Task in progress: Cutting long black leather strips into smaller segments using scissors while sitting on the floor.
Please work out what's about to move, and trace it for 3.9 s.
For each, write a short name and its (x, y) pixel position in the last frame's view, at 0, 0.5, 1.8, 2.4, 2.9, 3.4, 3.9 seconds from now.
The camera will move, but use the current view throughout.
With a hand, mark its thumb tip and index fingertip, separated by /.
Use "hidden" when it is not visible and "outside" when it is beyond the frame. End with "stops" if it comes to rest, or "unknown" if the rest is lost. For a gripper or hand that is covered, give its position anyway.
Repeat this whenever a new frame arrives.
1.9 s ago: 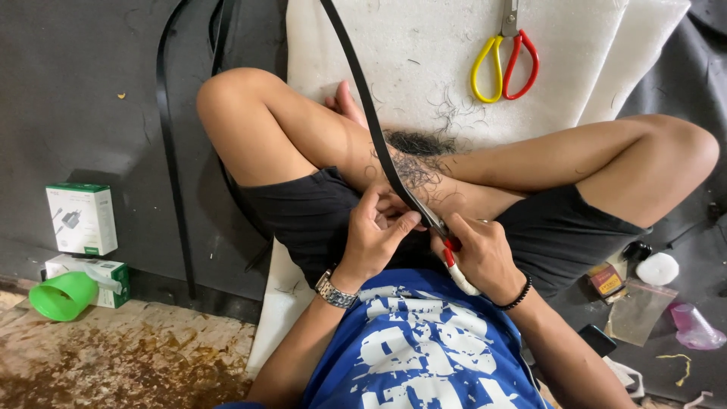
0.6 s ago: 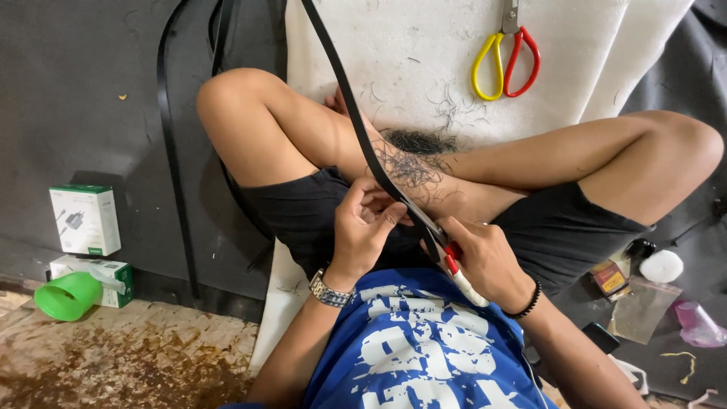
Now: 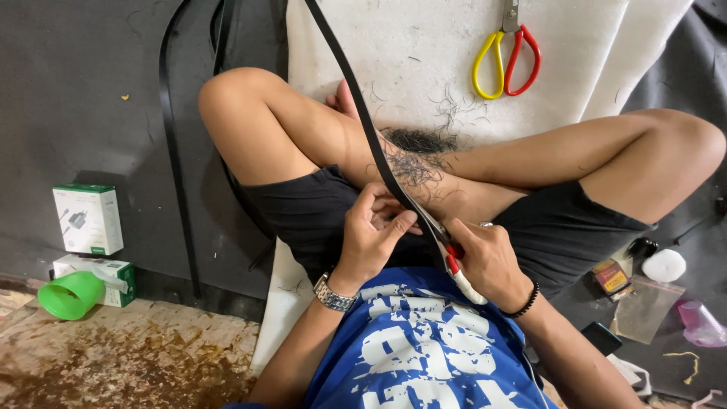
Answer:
long black leather strip: (368, 125) (371, 128) (367, 141) (376, 148) (382, 153) (366, 164) (369, 165)
scissors with red and white wrapped handles: (446, 247) (445, 244) (447, 247) (448, 244) (466, 232) (475, 231) (449, 248)
left hand: (415, 212)/(403, 196) (417, 217)/(407, 203) (402, 200)/(394, 188) (411, 209)/(404, 197) (421, 215)/(412, 202) (392, 196)/(388, 184) (402, 199)/(392, 189)
right hand: (433, 246)/(452, 244) (434, 242)/(453, 243) (436, 245)/(451, 245) (434, 243)/(452, 241) (439, 228)/(455, 242) (440, 232)/(452, 239) (434, 250)/(452, 246)

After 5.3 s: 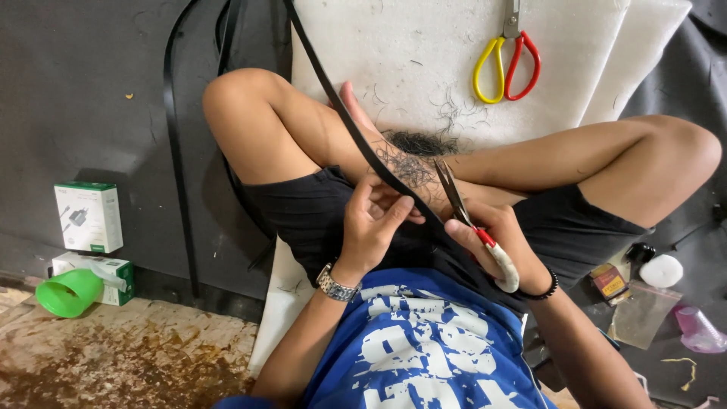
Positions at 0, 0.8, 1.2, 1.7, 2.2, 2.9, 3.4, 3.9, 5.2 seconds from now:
long black leather strip: (382, 170) (379, 173) (374, 175) (381, 176) (379, 179) (378, 182) (385, 189) stops
scissors with red and white wrapped handles: (474, 231) (463, 250) (453, 247) (450, 243) (467, 237) (488, 240) (452, 252) (453, 249) (472, 247)
left hand: (410, 200)/(402, 189) (401, 197)/(394, 188) (399, 199)/(393, 190) (405, 203)/(399, 194) (396, 195)/(389, 186) (389, 194)/(383, 181) (404, 207)/(397, 198) (413, 216)/(398, 183) (379, 189)/(363, 153)
right hand: (441, 227)/(456, 236) (449, 255)/(463, 247) (439, 250)/(460, 247) (441, 240)/(456, 238) (445, 236)/(461, 242) (462, 242)/(466, 241) (439, 251)/(453, 245) (441, 250)/(460, 246) (441, 244)/(453, 263)

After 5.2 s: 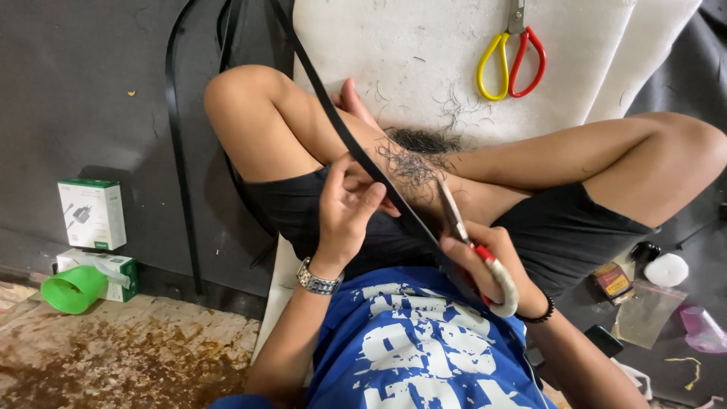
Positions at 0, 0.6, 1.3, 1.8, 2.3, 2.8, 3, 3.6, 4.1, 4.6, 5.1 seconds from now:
long black leather strip: (389, 187) (393, 188) (393, 193) (395, 194) (398, 194) (398, 197) (398, 198) (397, 198) (405, 200) (392, 204) (404, 201)
scissors with red and white wrapped handles: (473, 245) (449, 248) (455, 248) (468, 248) (449, 250) (450, 252) (451, 252) (452, 250) (467, 246) (470, 240) (447, 243)
left hand: (379, 187)/(364, 151) (403, 203)/(384, 171) (414, 217)/(399, 182) (391, 199)/(378, 166) (403, 204)/(389, 174) (403, 206)/(389, 174) (402, 207)/(389, 175) (412, 217)/(401, 184) (420, 222)/(406, 183) (373, 188)/(356, 157) (401, 201)/(377, 169)
right hand: (441, 243)/(453, 261) (434, 245)/(448, 239) (440, 247)/(455, 245) (438, 242)/(449, 257) (434, 247)/(449, 241) (441, 250)/(453, 249) (440, 249)/(454, 250) (434, 248)/(456, 249) (437, 239)/(456, 256) (442, 238)/(455, 248) (433, 241)/(453, 238)

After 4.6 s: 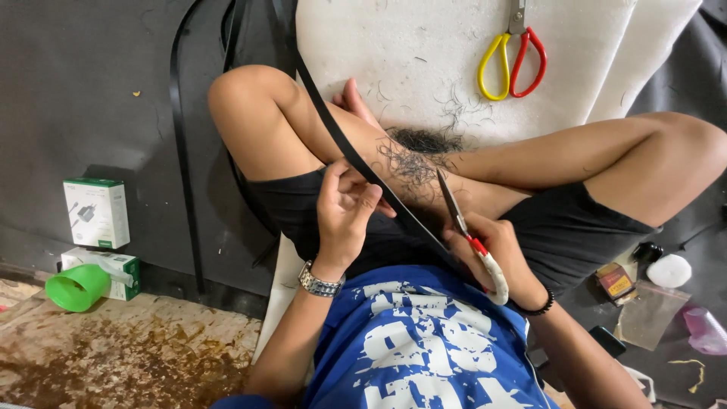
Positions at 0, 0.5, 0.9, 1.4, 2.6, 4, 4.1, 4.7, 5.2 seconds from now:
scissors with red and white wrapped handles: (471, 239) (448, 242) (448, 244) (451, 243) (447, 245) (445, 245) (445, 245) (454, 246) (445, 247)
left hand: (375, 186)/(358, 156) (402, 199)/(379, 167) (400, 205)/(380, 172) (405, 212)/(386, 178) (395, 200)/(377, 172) (407, 217)/(392, 189) (406, 217)/(391, 188) (389, 199)/(381, 179) (398, 201)/(388, 191)
right hand: (444, 237)/(457, 247) (434, 240)/(454, 237) (435, 247)/(455, 244) (434, 243)/(448, 243) (432, 244)/(445, 241) (431, 243)/(447, 240) (431, 243)/(447, 242) (427, 241)/(438, 248) (431, 243)/(437, 230)

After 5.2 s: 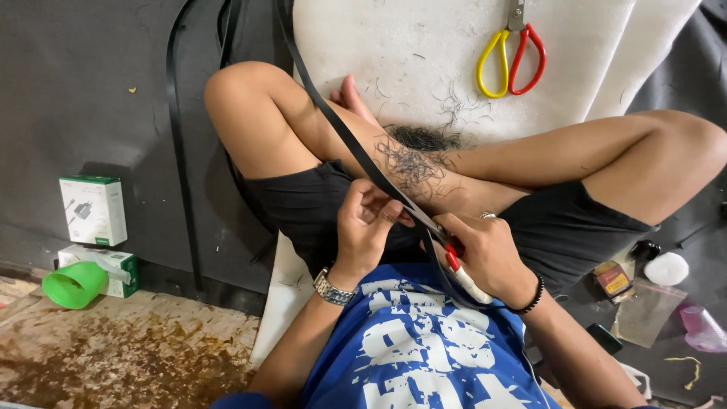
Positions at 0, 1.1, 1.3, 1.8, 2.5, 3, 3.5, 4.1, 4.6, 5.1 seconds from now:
long black leather strip: (408, 204) (405, 207) (406, 206) (406, 206) (408, 207) (406, 208) (405, 208) (405, 208) (409, 209) (423, 210)
scissors with red and white wrapped handles: (446, 247) (448, 247) (449, 248) (448, 250) (448, 249) (448, 249) (446, 248) (445, 246) (446, 245) (462, 240)
left hand: (400, 200)/(389, 190) (403, 211)/(396, 198) (404, 211)/(397, 192) (393, 198)/(386, 186) (396, 201)/(390, 191) (394, 203)/(387, 186) (393, 205)/(386, 183) (398, 210)/(393, 187) (404, 213)/(400, 190) (410, 205)/(403, 181)
right hand: (432, 242)/(438, 230) (430, 248)/(453, 246) (433, 249)/(454, 246) (434, 249)/(453, 249) (433, 248)/(453, 245) stops

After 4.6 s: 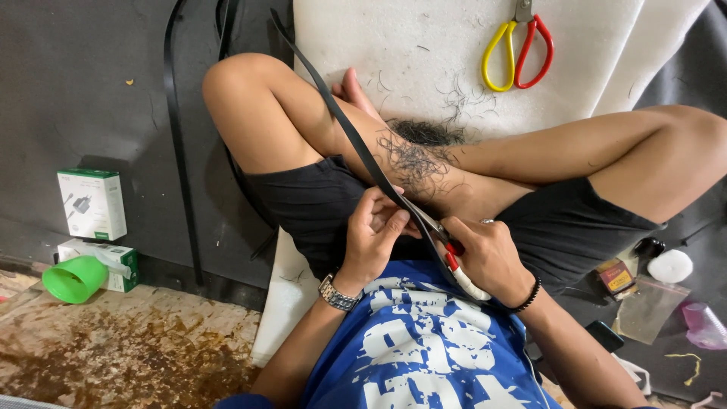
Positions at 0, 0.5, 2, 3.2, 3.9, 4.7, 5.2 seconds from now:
long black leather strip: (409, 208) (423, 209) (429, 209) (425, 205) (426, 210) (418, 210) (424, 213)
scissors with red and white wrapped handles: (446, 244) (463, 240) (459, 238) (454, 234) (457, 237) (464, 235) (452, 239)
left hand: (404, 212)/(400, 189) (410, 204)/(403, 180) (417, 197)/(411, 183) (409, 189)/(405, 177) (415, 197)/(412, 188) (399, 190)/(392, 169) (411, 199)/(402, 175)
right hand: (434, 245)/(452, 241) (435, 233)/(451, 242) (445, 229)/(464, 234) (440, 225)/(450, 221) (442, 229)/(457, 232) (443, 231)/(456, 217) (438, 237)/(455, 234)

